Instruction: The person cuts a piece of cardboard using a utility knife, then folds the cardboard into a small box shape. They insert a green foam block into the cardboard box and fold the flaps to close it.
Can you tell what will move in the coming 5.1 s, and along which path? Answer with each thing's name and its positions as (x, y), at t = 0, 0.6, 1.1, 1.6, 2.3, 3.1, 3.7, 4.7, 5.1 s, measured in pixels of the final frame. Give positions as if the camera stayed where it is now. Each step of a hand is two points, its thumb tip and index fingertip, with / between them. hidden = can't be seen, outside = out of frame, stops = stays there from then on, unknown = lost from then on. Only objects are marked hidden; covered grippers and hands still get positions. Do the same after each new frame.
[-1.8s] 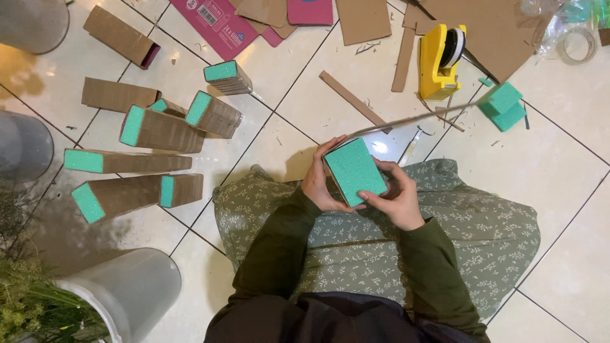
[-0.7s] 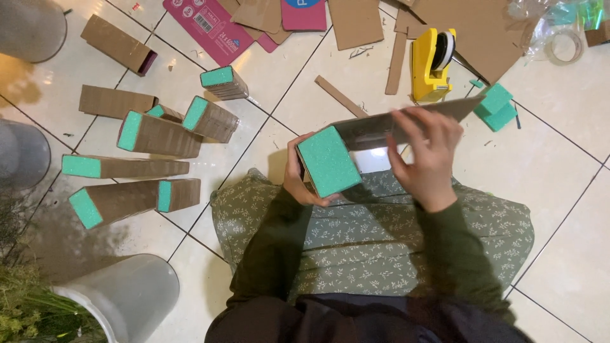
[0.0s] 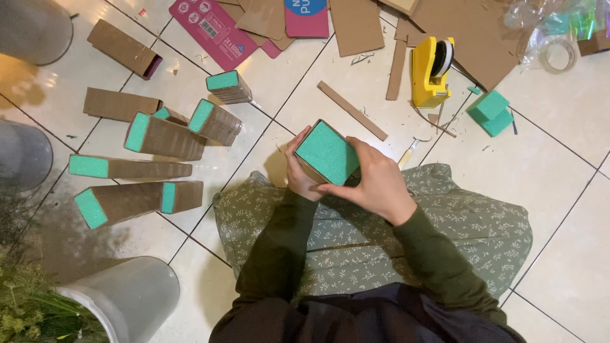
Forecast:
large green foam block: (327, 153) (351, 152) (351, 171) (347, 165) (348, 159) (346, 160) (347, 160) (346, 151) (344, 149)
folded brown cardboard sheet: (311, 167) (324, 155) (341, 151) (354, 137) (348, 129) (343, 129) (343, 133) (345, 122) (343, 122)
left hand: (347, 184)/(300, 139) (352, 210)/(312, 135) (352, 197)/(335, 153) (350, 192)/(326, 153) (356, 178)/(328, 145) (338, 164)/(327, 148) (341, 168)/(330, 151) (354, 170)/(322, 141) (343, 164)/(322, 140)
right hand: (318, 191)/(349, 142) (357, 182)/(363, 131) (372, 197)/(350, 147) (368, 163)/(371, 149) (320, 197)/(380, 139) (321, 187)/(380, 138) (321, 176)/(379, 136) (347, 174)/(399, 139) (326, 183)/(394, 137)

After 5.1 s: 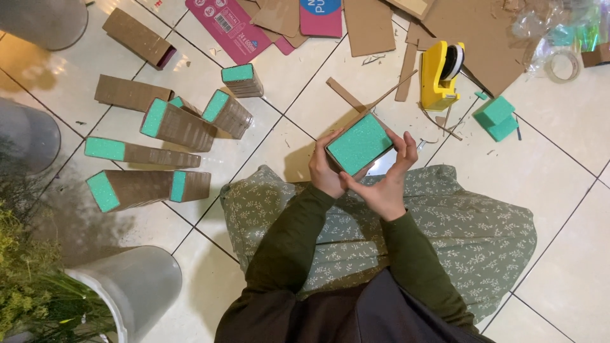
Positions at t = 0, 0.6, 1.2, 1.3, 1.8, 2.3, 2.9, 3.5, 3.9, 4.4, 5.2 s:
large green foam block: (359, 144) (332, 126) (357, 143) (358, 145) (357, 146) (324, 130) (321, 126) (330, 139) (335, 144) (351, 154) (357, 161)
folded brown cardboard sheet: (359, 117) (358, 119) (344, 107) (347, 105) (353, 108) (362, 131) (368, 142) (374, 137) (376, 138) (357, 117) (353, 112)
left hand: (356, 160)/(336, 135) (350, 144)/(308, 122) (334, 175)/(332, 136) (329, 167)/(336, 137) (338, 157)/(339, 136) (337, 155)/(313, 126) (314, 148)/(312, 127) (340, 166)/(312, 125) (342, 178)/(316, 130) (355, 179)/(329, 139) (357, 177)/(339, 146)
right hand: (340, 176)/(412, 132) (373, 160)/(412, 118) (325, 181)/(391, 121) (324, 175)/(395, 116) (326, 167)/(394, 108) (445, 115)/(455, 110) (442, 124)/(461, 97) (402, 118)/(411, 106) (410, 135)/(416, 123) (408, 138)/(404, 123) (442, 135)/(449, 115)

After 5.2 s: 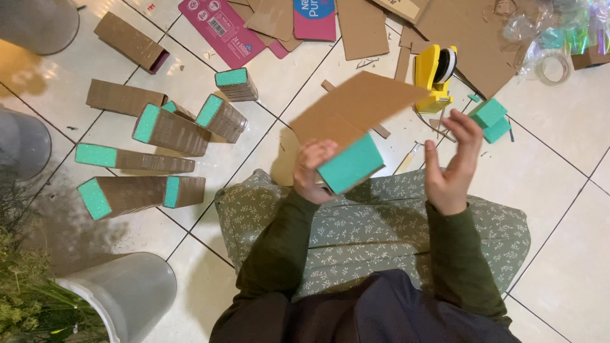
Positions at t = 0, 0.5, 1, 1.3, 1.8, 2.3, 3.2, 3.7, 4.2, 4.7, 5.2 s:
large green foam block: (351, 164) (346, 157) (349, 159) (349, 159) (344, 158) (339, 153) (352, 162) (332, 150) (339, 155) (377, 145) (404, 139)
folded brown cardboard sheet: (346, 115) (355, 125) (356, 129) (357, 130) (366, 129) (373, 127) (356, 140) (373, 137) (370, 129) (346, 133) (351, 141)
left hand: (351, 180)/(333, 149) (354, 185)/(325, 143) (354, 186)/(329, 144) (355, 188)/(329, 144) (353, 187)/(327, 141) (349, 181)/(322, 138) (355, 191)/(336, 141) (339, 179)/(318, 135) (341, 186)/(322, 138) (353, 191)/(327, 131) (349, 183)/(332, 132)
right hand: (434, 137)/(440, 118) (377, 153)/(384, 128) (368, 150)/(363, 143) (368, 151)/(365, 146) (358, 151)/(359, 149) (370, 136)/(359, 142) (370, 184)/(365, 139) (362, 183)/(371, 107) (358, 149)/(360, 145) (399, 139)/(391, 134) (427, 133)/(416, 123)

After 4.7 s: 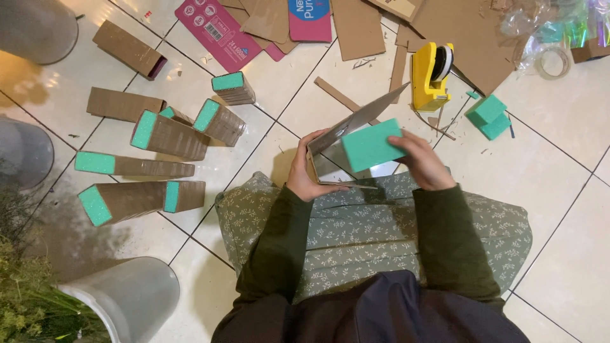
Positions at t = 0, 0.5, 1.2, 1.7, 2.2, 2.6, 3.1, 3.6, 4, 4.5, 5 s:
large green foam block: (374, 145) (400, 138) (410, 153) (477, 154) (423, 152) (433, 137) (426, 134) (358, 140) (343, 151) (340, 158) (341, 162)
folded brown cardboard sheet: (341, 134) (346, 142) (342, 144) (344, 142) (333, 151) (326, 133) (323, 134) (319, 137) (319, 133) (332, 133) (342, 137)
left hand: (349, 191)/(322, 132) (345, 184)/(327, 134) (342, 177)/(320, 135) (342, 178)/(321, 146) (345, 177)/(318, 135) (344, 168)/(309, 128) (345, 177)/(310, 126) (344, 183)/(314, 127) (347, 186)/(318, 128) (346, 190)/(320, 138) (346, 190)/(322, 146)
right hand: (396, 138)/(388, 134) (423, 132)/(413, 122) (432, 143)/(415, 134) (509, 154)/(486, 124) (451, 154)/(438, 137) (443, 146)/(425, 132) (425, 153)/(432, 135) (366, 146)/(372, 123) (349, 156)/(349, 134) (347, 164)/(345, 144) (356, 168)/(356, 152)

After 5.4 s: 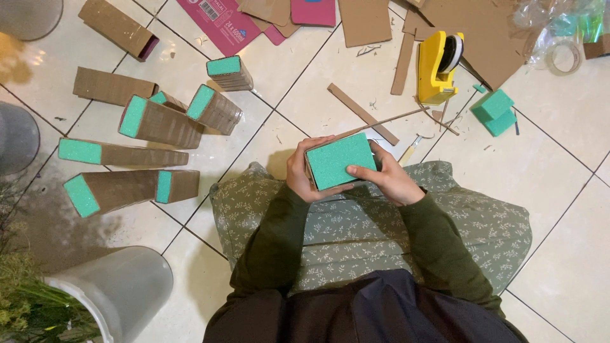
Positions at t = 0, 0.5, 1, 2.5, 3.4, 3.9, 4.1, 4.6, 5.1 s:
large green foam block: (341, 161) (342, 161) (341, 162) (367, 146) (378, 162) (381, 165) (387, 167) (430, 149) (418, 146)
folded brown cardboard sheet: (347, 132) (347, 134) (348, 136) (329, 142) (331, 133) (352, 128) (355, 122) (369, 115) (356, 122)
left hand: (345, 192)/(322, 145) (347, 191)/(324, 143) (347, 192)/(324, 146) (353, 170)/(326, 139) (354, 175)/(351, 173) (356, 177)/(350, 170) (360, 182)/(347, 162) (327, 159)/(318, 134) (340, 158)/(336, 143)
right hand: (349, 167)/(350, 147) (352, 168)/(352, 148) (354, 169)/(354, 149) (370, 173)/(379, 121) (367, 184)/(396, 139) (373, 181)/(401, 139) (377, 176)/(409, 143) (387, 169)/(431, 136) (380, 172)/(417, 137)

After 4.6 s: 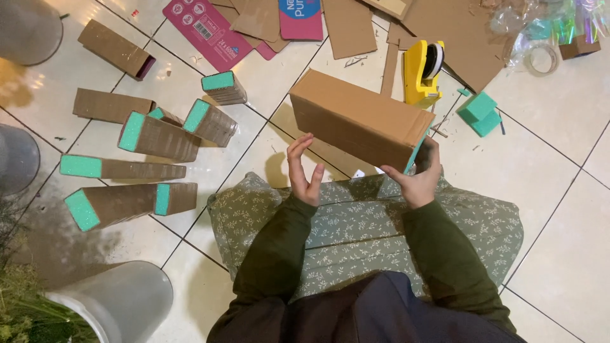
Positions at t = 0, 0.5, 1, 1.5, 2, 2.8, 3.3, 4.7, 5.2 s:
large green foam block: (418, 150) (407, 148) (388, 163) (382, 170) (383, 174) (389, 163) (402, 160) (374, 166) (366, 176)
folded brown cardboard sheet: (358, 121) (347, 128) (327, 140) (321, 145) (327, 145) (349, 133) (349, 137) (367, 133) (373, 148)
left hand: (320, 164)/(311, 140) (334, 163)/(328, 149) (364, 184)/(363, 173) (361, 186)/(363, 181) (353, 192)/(359, 193) (356, 181)/(358, 177) (365, 173)/(369, 161) (352, 197)/(331, 144) (365, 204)/(338, 140)
right hand: (379, 171)/(419, 138) (373, 174)/(406, 139) (365, 188)/(398, 147) (363, 192)/(394, 150) (365, 193)/(394, 152) (370, 185)/(407, 143) (376, 185)/(413, 143) (381, 192)/(397, 146) (379, 204)/(383, 155)

